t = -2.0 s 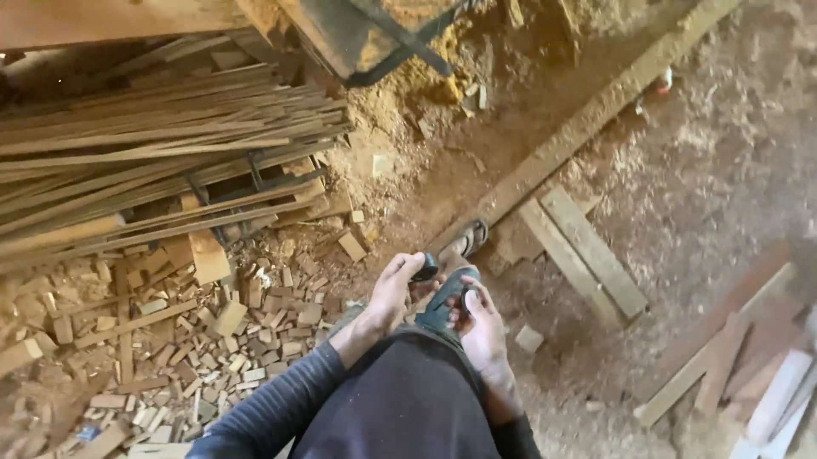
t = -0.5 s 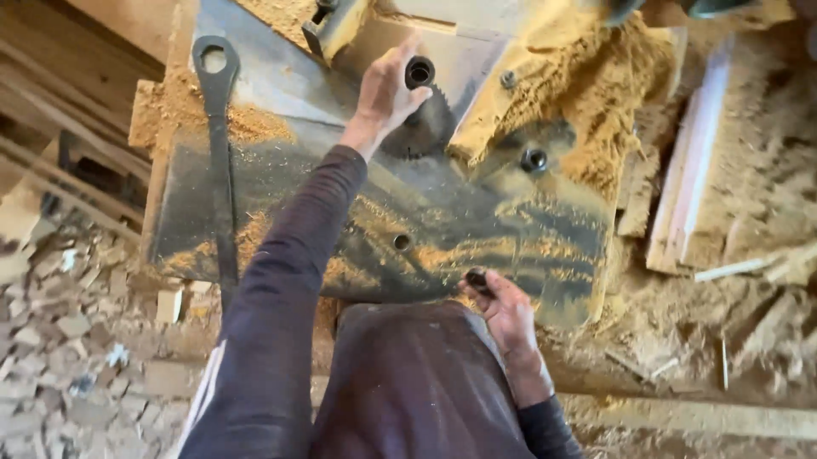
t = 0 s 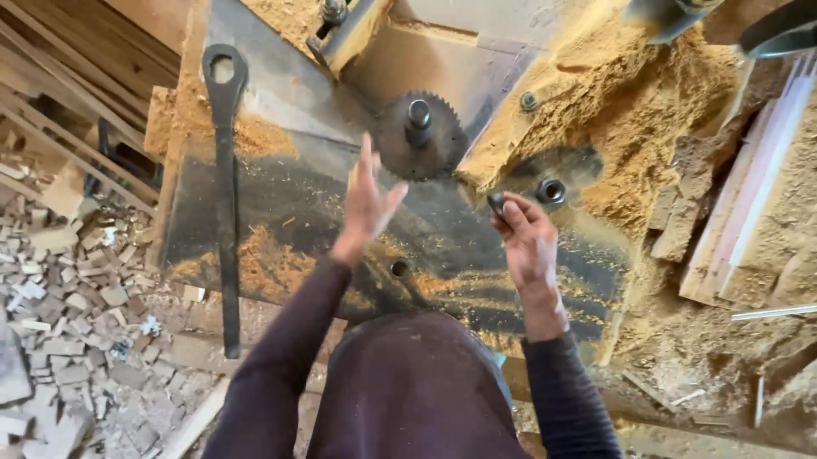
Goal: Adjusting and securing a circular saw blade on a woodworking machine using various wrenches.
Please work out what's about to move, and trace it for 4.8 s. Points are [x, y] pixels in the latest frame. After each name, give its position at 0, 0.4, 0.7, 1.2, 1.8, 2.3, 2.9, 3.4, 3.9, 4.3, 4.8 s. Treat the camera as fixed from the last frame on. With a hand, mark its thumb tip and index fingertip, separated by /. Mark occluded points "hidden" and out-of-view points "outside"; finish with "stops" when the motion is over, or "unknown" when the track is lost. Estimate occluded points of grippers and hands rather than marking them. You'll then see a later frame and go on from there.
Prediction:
small dark metal spacer ring: [499, 204] [487, 118] [423, 103] [414, 111] stops
large dark hex nut: [550, 191] [550, 191] [550, 191] [553, 182] [435, 122] [429, 122] [413, 84] [436, 104] [426, 98] [441, 104] [427, 100]
left hand: [407, 186]/[368, 131] [397, 285]/[393, 245] [390, 272]/[386, 232] [367, 261]/[361, 229] [397, 249]/[401, 226] [393, 253]/[394, 230] [405, 158]/[401, 125] [422, 120]/[456, 115] [450, 113]/[448, 75] [431, 110]/[439, 95] [432, 120]/[434, 91]
right hand: [509, 206]/[507, 197] [479, 127]/[497, 111] [417, 106]/[432, 71] [541, 183]/[569, 180] [434, 136]/[452, 101] [436, 126]/[434, 84] [410, 89]/[447, 88] [526, 217]/[518, 214] [558, 310]/[578, 313] stops

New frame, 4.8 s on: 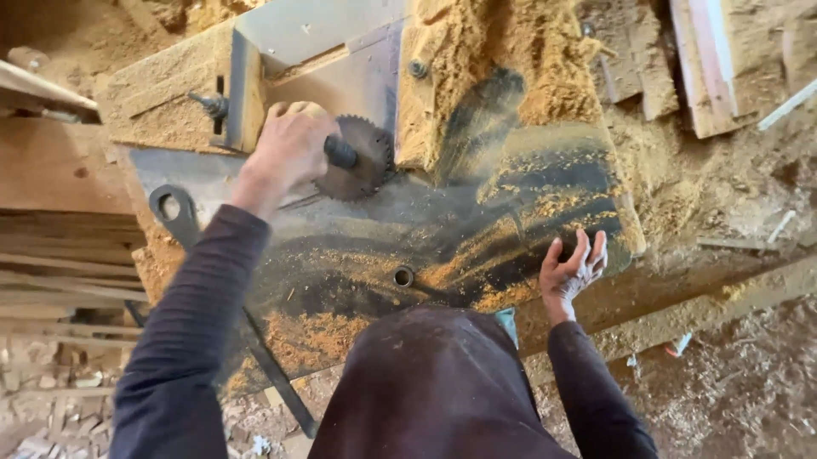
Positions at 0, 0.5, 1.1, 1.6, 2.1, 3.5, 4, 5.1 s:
long black ring wrench: [232, 306] [232, 306] [232, 306] [232, 306] [232, 306] [265, 304] [415, 284] [427, 109]
large dark hex nut: [315, 142] [319, 140] [325, 136] [327, 139] [335, 142] [327, 127] stops
left hand: [339, 152]/[327, 129] [338, 146]/[333, 128] [357, 152]/[342, 129] [349, 155]/[339, 129] [351, 150]/[344, 136] [331, 320]/[326, 314] [315, 227]/[327, 222] [303, 104]/[309, 111]
right hand: [561, 240]/[581, 232] [560, 244]/[580, 234] [560, 243]/[579, 234] [559, 244]/[580, 234] [562, 244]/[582, 234] [307, 278]/[341, 288] [550, 266]/[568, 285] [529, 76]/[559, 92]

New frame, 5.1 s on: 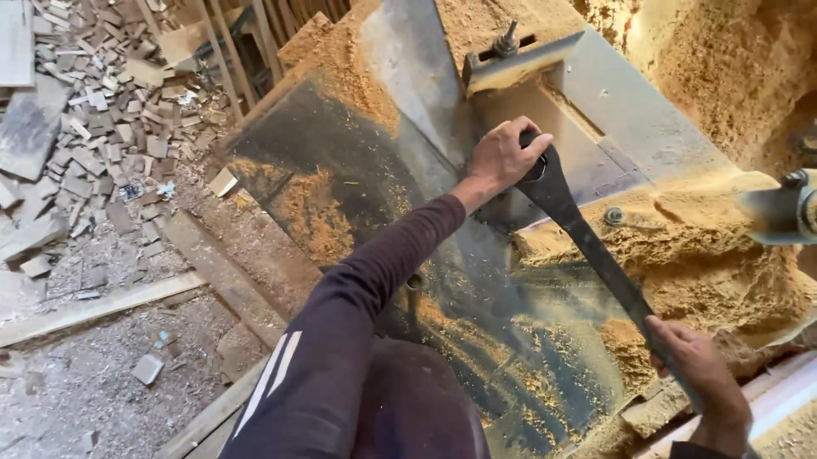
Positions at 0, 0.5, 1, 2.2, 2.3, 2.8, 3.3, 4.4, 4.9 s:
long black ring wrench: [603, 261] [578, 274] [537, 306] [429, 322] [420, 331] [374, 304] [350, 287] [318, 249] [411, 271]
large dark hex nut: [532, 158] [536, 160] [530, 164] [505, 158] [495, 169] [457, 145] [435, 136] [414, 99] [485, 143]
left hand: [544, 134]/[536, 139] [554, 131]/[542, 140] [523, 161]/[509, 138] [439, 386]/[426, 404] [438, 388]/[427, 403] [400, 368]/[384, 380] [356, 374]/[340, 386] [312, 343]/[296, 347] [398, 323]/[424, 307]
right hand: [651, 322]/[647, 354] [598, 344]/[591, 366] [535, 361]/[528, 374] [391, 445]/[362, 445] [394, 442]/[366, 451] [347, 419]/[338, 422] [318, 401]/[314, 392] [280, 361]/[304, 350] [363, 380]/[355, 377]

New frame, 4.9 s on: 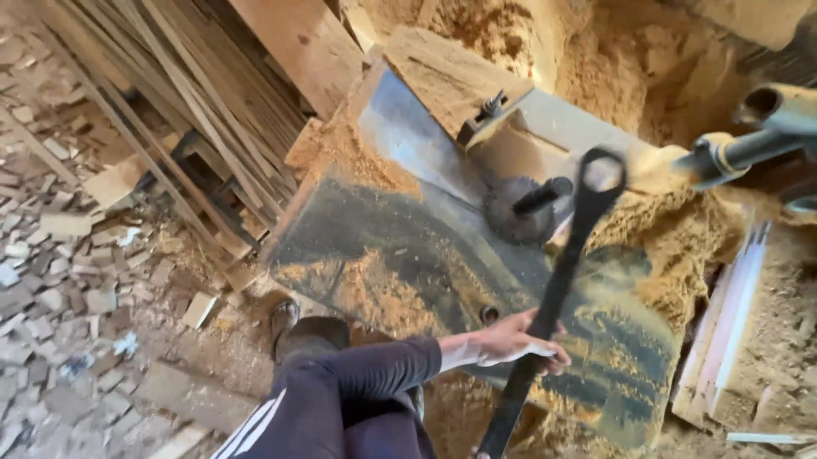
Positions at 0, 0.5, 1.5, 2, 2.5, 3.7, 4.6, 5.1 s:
long black ring wrench: [551, 303] [503, 249] outside outside outside outside [661, 378] [695, 328]
left hand: [555, 352]/[561, 330] [445, 310]/[451, 297] outside outside outside [377, 387]/[389, 334] [589, 230]/[580, 205] [641, 247]/[624, 214]
right hand: [496, 433]/[482, 437] [466, 342]/[447, 318] outside outside outside outside [632, 421]/[643, 420] [689, 291]/[665, 282]

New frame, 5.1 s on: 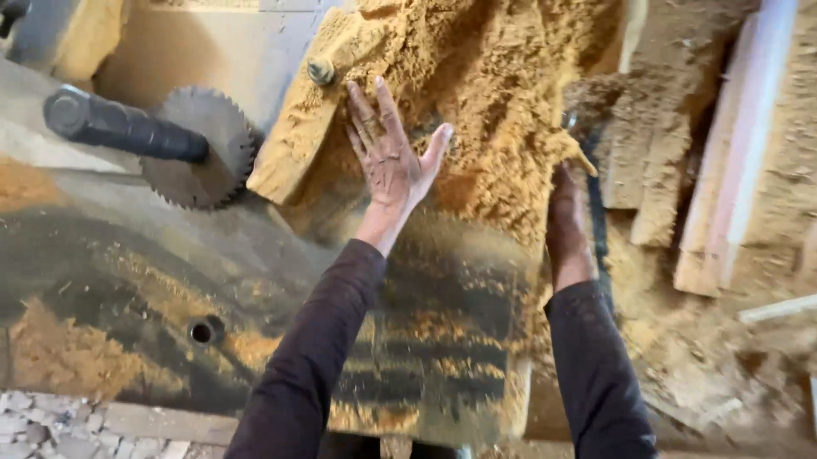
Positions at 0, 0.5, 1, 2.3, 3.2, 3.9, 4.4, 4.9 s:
silver adjustable wrench: hidden [620, 109] [769, 260] [362, 229] [274, 144] [254, 137] [325, 233] [364, 207]
small silver combination spanner: hidden [613, 118] [732, 309] [428, 282] stops
left hand: [451, 130]/[379, 87] [572, 178]/[521, 95] [448, 160]/[399, 141] [239, 329]/[244, 302] [230, 214]/[241, 203] [191, 194]/[204, 205] [318, 321]/[326, 326] [282, 225]/[263, 194]
right hand: [567, 172]/[548, 160] [626, 107]/[627, 97] [770, 256]/[751, 264] [333, 207]/[344, 216] [308, 103]/[302, 119] [300, 92]/[290, 110] [320, 191]/[322, 206] [346, 160]/[348, 178]

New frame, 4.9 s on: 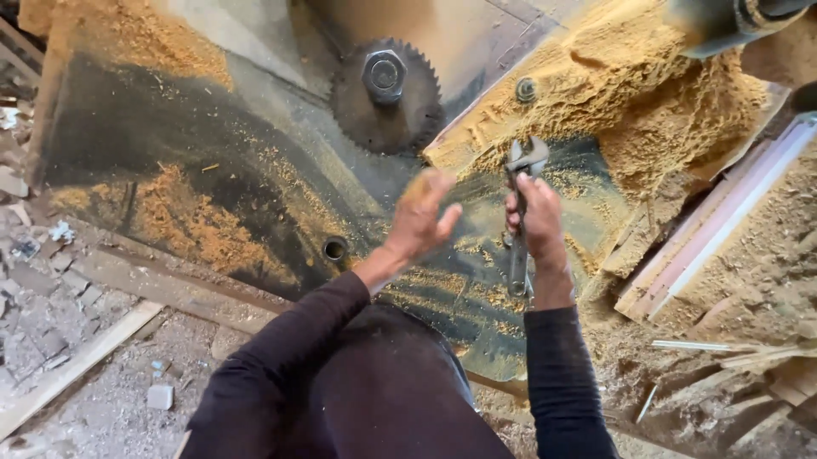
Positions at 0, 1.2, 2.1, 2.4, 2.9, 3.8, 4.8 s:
silver adjustable wrench: [521, 214] [527, 173] [474, 132] [447, 114] [493, 164] [560, 153] [569, 140]
left hand: [457, 203]/[454, 176] [448, 121]/[448, 79] [419, 168]/[424, 155] [387, 121]/[389, 125] [456, 214]/[455, 218] [579, 207]/[571, 200] [605, 186]/[594, 191]
right hand: [525, 177]/[513, 186] [534, 141]/[517, 150] [503, 112]/[483, 111] [495, 100]/[478, 98] [511, 118]/[492, 130] [544, 119]/[541, 137] [575, 200]/[585, 183]

